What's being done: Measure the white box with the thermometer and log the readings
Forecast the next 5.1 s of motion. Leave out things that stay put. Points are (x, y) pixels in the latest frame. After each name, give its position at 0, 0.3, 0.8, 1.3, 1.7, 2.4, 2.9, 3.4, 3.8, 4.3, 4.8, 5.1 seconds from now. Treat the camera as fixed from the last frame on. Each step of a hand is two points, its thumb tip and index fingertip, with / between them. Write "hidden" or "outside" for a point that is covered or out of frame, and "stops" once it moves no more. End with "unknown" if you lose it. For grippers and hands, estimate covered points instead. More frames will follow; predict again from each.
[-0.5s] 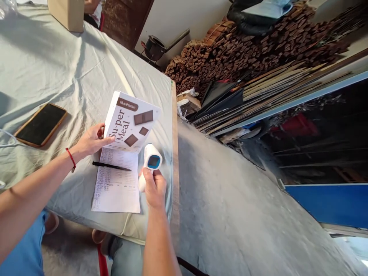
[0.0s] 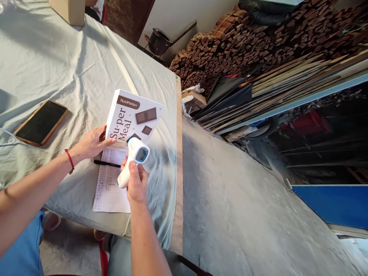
white and blue infrared thermometer: (134, 158) (135, 159) (154, 170) (157, 179) (157, 179) (157, 179) (157, 179) (157, 179) (157, 179) (157, 179) (152, 171) (152, 170)
black pen: (110, 164) (110, 164) (110, 164) (113, 166) (145, 207) (130, 208) (130, 209) (130, 209) (134, 207) (145, 207) (112, 171) (112, 171)
left hand: (117, 140)/(115, 134) (118, 140)/(115, 135) (111, 140)/(110, 119) (103, 140)/(99, 130) (103, 182)/(104, 177) (101, 190)/(103, 182) (100, 190)/(103, 182) (101, 190)/(104, 182) (101, 189)/(103, 181) (99, 188)/(103, 181) (98, 149)/(97, 131) (107, 142)/(109, 122)
right hand: (132, 162)/(126, 159) (131, 161)/(124, 163) (148, 176)/(157, 169) (125, 173)/(123, 171) (120, 193)/(121, 193) (109, 193)/(110, 197) (110, 194)/(111, 198) (112, 194)/(113, 198) (114, 194)/(114, 199) (124, 190)/(123, 192) (140, 175)/(143, 166) (150, 178)/(154, 172)

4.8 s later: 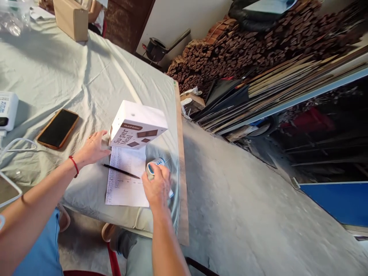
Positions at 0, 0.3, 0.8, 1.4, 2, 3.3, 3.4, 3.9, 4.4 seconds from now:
white and blue infrared thermometer: (158, 170) (158, 169) (142, 156) (142, 157) (159, 164) (157, 175) stops
black pen: (122, 172) (122, 172) (122, 172) (122, 172) (122, 172) (147, 202) (141, 200) stops
left hand: (108, 150)/(106, 135) (116, 144)/(117, 126) (126, 138)/(122, 136) (126, 143)/(123, 135) (123, 141)/(119, 125) (109, 185)/(113, 172) stops
right hand: (148, 173)/(150, 165) (156, 176)/(160, 171) (146, 160)/(136, 164) (144, 160)/(136, 164) (159, 171)/(153, 165) (125, 191)/(125, 192) (123, 190)/(122, 192) (121, 190)/(120, 195) (122, 191)/(122, 196)

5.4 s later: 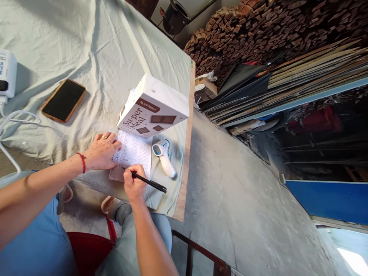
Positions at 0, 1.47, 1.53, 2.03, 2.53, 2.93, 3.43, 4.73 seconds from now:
white Super Meal box: (151, 110) (155, 102) (155, 101) (155, 100) (155, 100) (154, 101) (153, 110) (149, 118)
white and blue infrared thermometer: (164, 156) (163, 147) (172, 146) (156, 136) (156, 136) (160, 140) (162, 149) (161, 160)
black pen: (146, 181) (129, 151) (129, 151) (129, 151) (129, 151) (129, 151) (129, 151) (145, 183)
right hand: (128, 169)/(128, 174) (159, 156)/(163, 152) (163, 154)/(161, 150) (155, 142)/(142, 145) (155, 142)/(142, 147) (161, 148)/(144, 149) (160, 159)/(164, 152) (125, 171)/(123, 173)

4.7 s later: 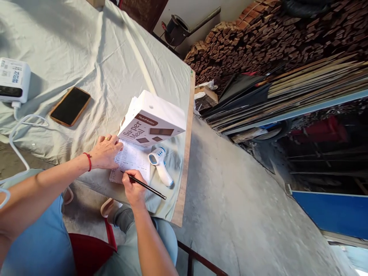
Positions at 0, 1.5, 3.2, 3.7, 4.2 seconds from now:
white Super Meal box: (149, 124) (149, 124) (152, 114) (155, 104) (157, 103)
white and blue infrared thermometer: (160, 165) (160, 165) (167, 154) (168, 147) (169, 138)
black pen: (145, 186) (144, 186) (136, 143) stops
left hand: (116, 164)/(118, 152) (115, 164)/(118, 151) (136, 126)/(132, 117) (142, 121)/(133, 118) (141, 123)/(134, 117)
right hand: (126, 174)/(124, 175) (127, 173)/(126, 177) (163, 162)/(155, 160) unknown

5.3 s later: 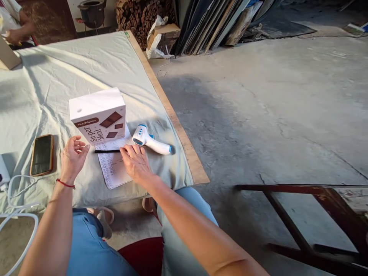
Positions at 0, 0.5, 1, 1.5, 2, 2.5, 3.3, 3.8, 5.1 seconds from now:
white Super Meal box: (99, 120) (99, 120) (99, 120) (99, 120) (99, 120) (99, 120) (99, 120) (99, 124) (95, 113)
white and blue infrared thermometer: (149, 140) (149, 140) (149, 140) (149, 140) (149, 140) (149, 140) (149, 140) (142, 140) (118, 139)
black pen: (110, 151) (144, 173) (130, 178) (130, 179) (131, 179) (132, 180) (142, 171) (106, 160) (106, 160)
left hand: (89, 146)/(82, 138) (102, 171)/(99, 159) (108, 178)/(104, 162) (108, 177)/(104, 162) (108, 177)/(104, 163) (108, 177)/(104, 162) (99, 167)/(96, 159) (93, 149)/(86, 137) (94, 137)/(94, 129)
right hand: (124, 155)/(120, 151) (124, 172)/(125, 172) (118, 178)/(117, 178) (118, 179)/(117, 180) (119, 178)/(118, 179) (120, 177)/(120, 179) (130, 166)/(129, 168) (137, 148)/(137, 137) (115, 144)/(116, 150)

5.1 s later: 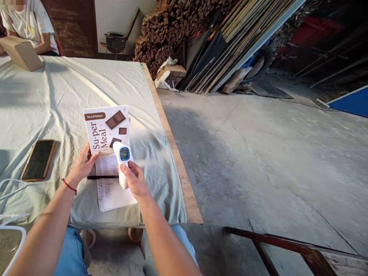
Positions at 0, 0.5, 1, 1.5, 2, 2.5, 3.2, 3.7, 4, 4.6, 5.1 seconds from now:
white Super Meal box: (108, 130) (108, 130) (108, 131) (109, 145) (112, 149) stops
white and blue infrared thermometer: (122, 159) (122, 160) (129, 165) (151, 172) stops
black pen: (106, 177) (106, 177) (106, 177) (106, 177) (103, 183) (101, 185) (103, 186) (111, 188) (112, 184) (119, 190) (139, 216)
left hand: (100, 151)/(100, 142) (101, 151)/(102, 143) (101, 152)/(99, 142) (97, 161)/(95, 154) (94, 170)/(92, 157) (76, 183)/(78, 172) (71, 194)/(64, 183) (79, 191)/(70, 178) (80, 189)/(72, 176) (79, 191)/(71, 177) (75, 188)/(68, 177)
right hand: (120, 164)/(118, 169) (120, 166)/(120, 171) (129, 174)/(125, 169) (129, 177)/(125, 171) (116, 182)/(114, 178) (114, 182)/(112, 178) (116, 184)/(115, 179) (120, 182)/(122, 177) (121, 180)/(124, 174) (121, 184)/(126, 180) (122, 199)/(122, 199)

